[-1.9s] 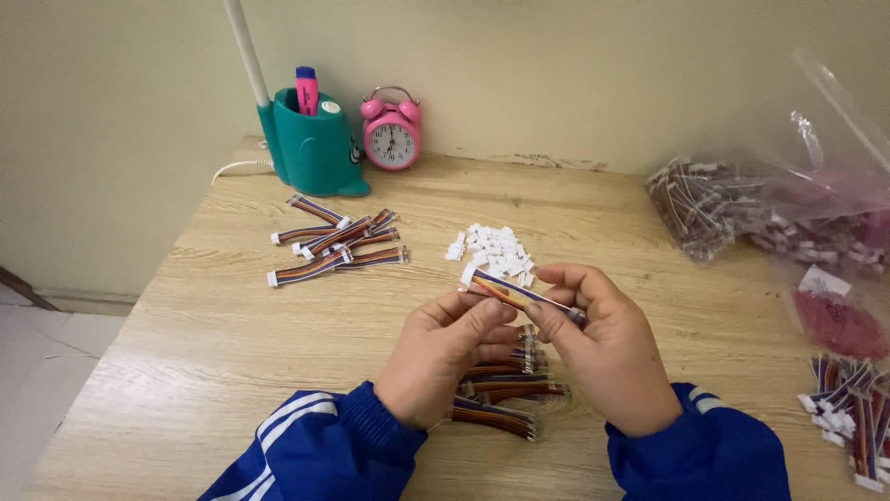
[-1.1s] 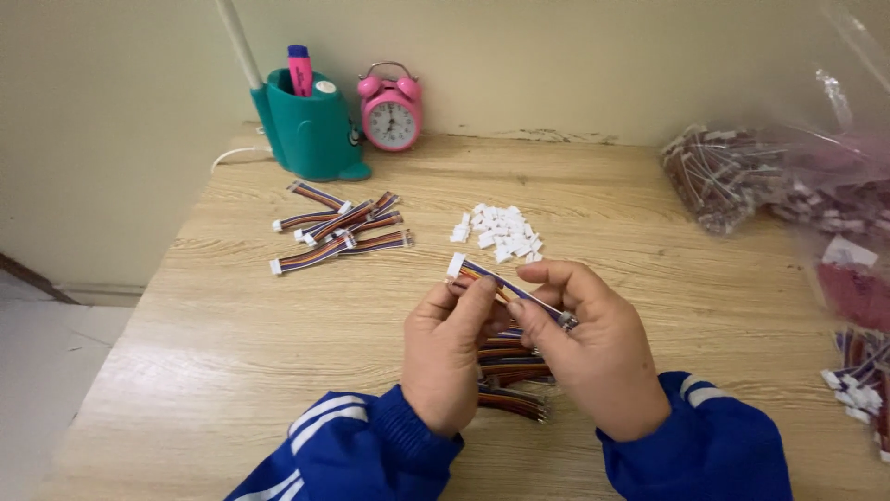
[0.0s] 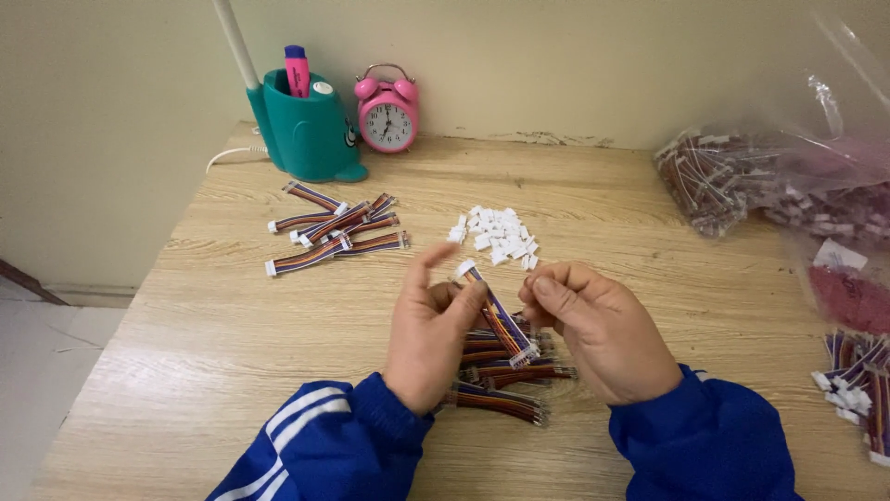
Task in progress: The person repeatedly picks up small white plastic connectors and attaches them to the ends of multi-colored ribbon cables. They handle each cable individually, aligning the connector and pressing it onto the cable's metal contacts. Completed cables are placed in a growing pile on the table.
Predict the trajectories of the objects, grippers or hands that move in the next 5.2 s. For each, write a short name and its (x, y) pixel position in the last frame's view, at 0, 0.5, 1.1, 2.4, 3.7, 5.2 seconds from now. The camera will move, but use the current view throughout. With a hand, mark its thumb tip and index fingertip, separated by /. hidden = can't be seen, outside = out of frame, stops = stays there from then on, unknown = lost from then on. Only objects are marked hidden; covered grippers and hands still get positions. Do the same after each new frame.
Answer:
multi-colored ribbon cable with white connector: (498, 315) (515, 331) (503, 340) (493, 264) (510, 265) (550, 303)
left hand: (482, 284)/(468, 257) (503, 297)/(511, 289) (503, 310)/(510, 308) (460, 262)/(437, 238) (476, 280)/(476, 298) (505, 305)/(507, 319)
right hand: (540, 279)/(523, 281) (525, 298)/(514, 301) (524, 309)/(521, 317) (537, 293)/(531, 266) (559, 291)/(560, 256) (542, 316)/(529, 308)

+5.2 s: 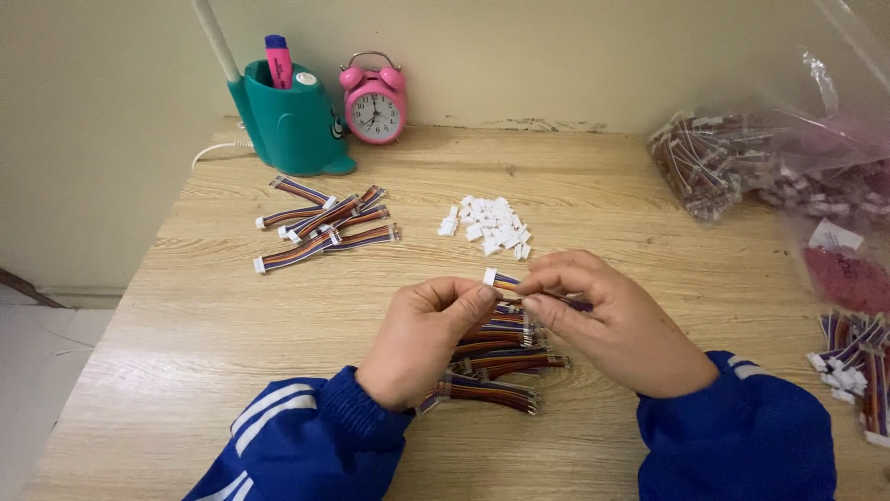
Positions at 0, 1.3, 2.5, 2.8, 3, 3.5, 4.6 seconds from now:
multi-colored ribbon cable with white connector: (540, 292) (534, 312) (534, 317) (534, 319) (532, 317) (519, 311) (518, 266)
left hand: (494, 295)/(497, 309) (484, 302)/(496, 291) (487, 313)/(503, 296) (488, 314)/(505, 296) (489, 312)/(497, 298) (490, 308)/(495, 299) (454, 276)/(460, 265)
right hand: (531, 305)/(518, 297) (517, 329)/(524, 341) (529, 326)/(539, 343) (528, 328)/(538, 345) (521, 324)/(530, 337) (512, 318)/(519, 328) (557, 283)/(557, 253)

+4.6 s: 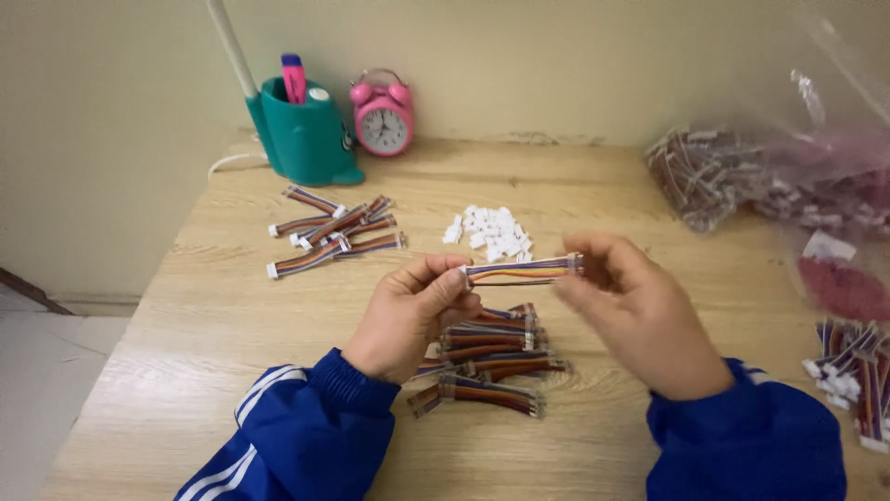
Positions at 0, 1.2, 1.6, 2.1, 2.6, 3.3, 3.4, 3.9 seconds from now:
multi-colored ribbon cable with white connector: (523, 270) (528, 292) (387, 210) (333, 251) (339, 273) stops
left hand: (462, 280)/(468, 269) (498, 316)/(498, 315) (367, 237)/(368, 232) (335, 227)/(323, 213) (466, 279)/(441, 325) (454, 279)/(443, 298) (443, 295)/(457, 283) (447, 308)/(450, 304)
right hand: (560, 285)/(560, 257) (554, 266)/(552, 269) (552, 291)/(544, 279) (531, 423)/(540, 398) (528, 351)/(529, 328) (588, 277)/(563, 310) (600, 270)/(569, 307) (592, 292)/(557, 273)

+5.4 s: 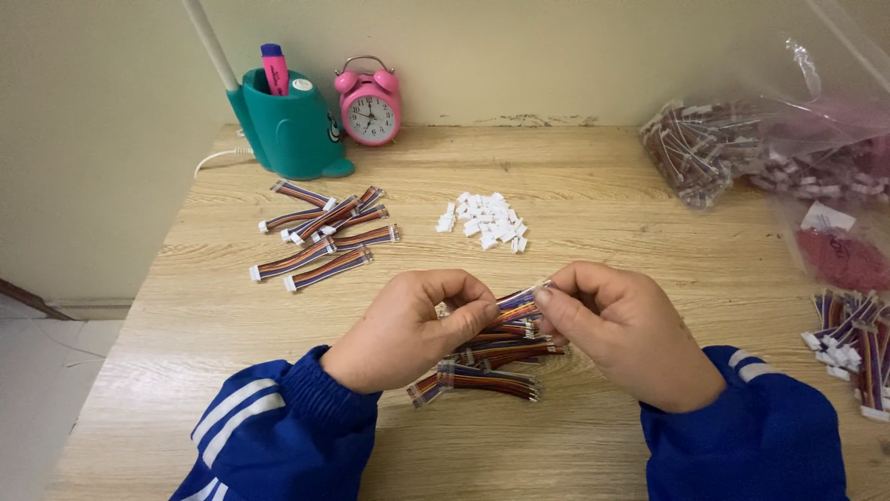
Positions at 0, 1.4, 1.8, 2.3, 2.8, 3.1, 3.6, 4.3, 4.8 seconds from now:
multi-colored ribbon cable with bare ends: (509, 302) (517, 312) (522, 303) (532, 306) (532, 309) (538, 310) (533, 323) (541, 294) (617, 251)
left hand: (491, 308)/(494, 316) (505, 315)/(505, 328) (490, 306)/(490, 317) (500, 307)/(497, 324) (504, 310)/(498, 321) (506, 310)/(506, 324) (510, 321)/(507, 329) (518, 290)/(515, 294) (529, 254)/(521, 237)
right hand: (545, 294)/(538, 314) (547, 304)/(558, 329) (570, 289)/(571, 308) (550, 292)/(552, 304) (537, 313)/(539, 314) (548, 307)/(553, 317) (523, 320)/(524, 324) (540, 286)/(540, 297) (601, 245)/(604, 261)

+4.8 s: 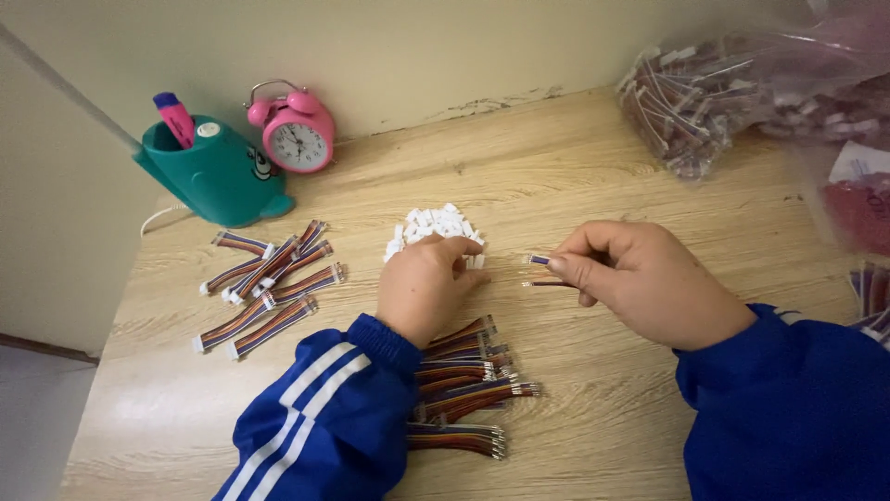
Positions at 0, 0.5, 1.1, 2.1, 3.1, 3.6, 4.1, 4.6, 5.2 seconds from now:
multi-colored ribbon cable with bare ends: (570, 270) (554, 285) (400, 379) (412, 374) (429, 359) (432, 358) (433, 358) (432, 361) (432, 365)
small white plastic connector: hidden (456, 260) (339, 332) (373, 347) (395, 350) (394, 352) stops
left hand: (485, 273)/(476, 253) (459, 268)/(464, 256) (332, 332)/(331, 322) (359, 330)/(361, 339) (382, 357)/(396, 326) (380, 358)/(394, 327) (383, 358)/(397, 330) stops
right hand: (551, 265)/(557, 283) (538, 282)/(545, 298) (388, 377)/(405, 391) (398, 376)/(410, 388) (410, 354)/(427, 372) (413, 353)/(427, 369) (415, 351)/(429, 366) (414, 354)/(428, 368) (414, 357)/(432, 373)

